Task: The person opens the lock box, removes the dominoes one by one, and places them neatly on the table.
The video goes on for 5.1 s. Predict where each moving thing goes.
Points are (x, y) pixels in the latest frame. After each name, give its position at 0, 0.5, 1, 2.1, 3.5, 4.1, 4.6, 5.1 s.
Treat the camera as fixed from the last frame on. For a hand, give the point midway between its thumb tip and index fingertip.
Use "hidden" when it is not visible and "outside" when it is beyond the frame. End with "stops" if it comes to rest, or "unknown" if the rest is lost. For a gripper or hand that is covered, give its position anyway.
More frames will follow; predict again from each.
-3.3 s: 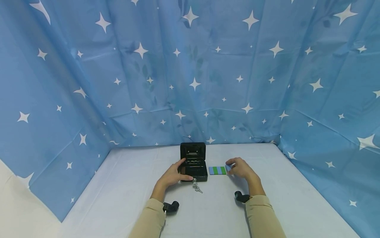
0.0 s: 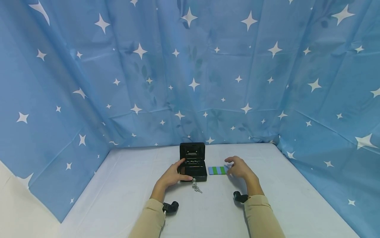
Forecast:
right hand: (229, 168) (221, 160) (216, 159) (200, 162) (194, 167) (192, 169) stops

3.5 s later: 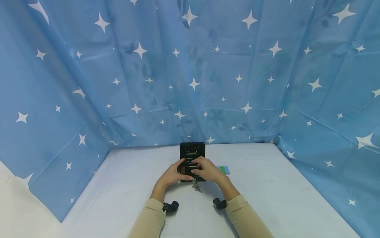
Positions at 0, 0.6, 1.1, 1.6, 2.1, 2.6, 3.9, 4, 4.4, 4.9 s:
right hand: (194, 167) (192, 169) (190, 169) (189, 170) (189, 170) (189, 171) (186, 171) stops

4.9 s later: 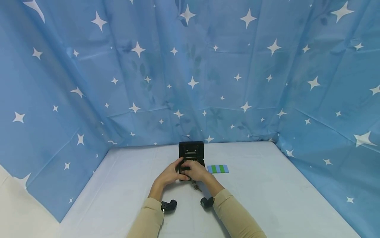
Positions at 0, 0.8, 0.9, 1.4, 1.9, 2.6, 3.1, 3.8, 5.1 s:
dark brown domino: hidden hidden hidden hidden hidden (185, 166) (186, 165) (187, 163) (197, 156)
right hand: (184, 171) (186, 172) (186, 172) (186, 172) (187, 171) (186, 167) (187, 165) (187, 163) (198, 156)

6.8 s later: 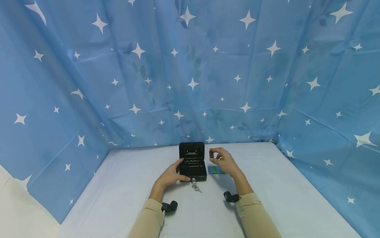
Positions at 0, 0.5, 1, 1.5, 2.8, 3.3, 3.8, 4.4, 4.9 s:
dark brown domino: (211, 155) (214, 156) (217, 158) (220, 160) (224, 163) (227, 164) (228, 165) stops
right hand: (213, 155) (215, 156) (218, 158) (221, 161) (226, 164) (228, 165) (230, 166) stops

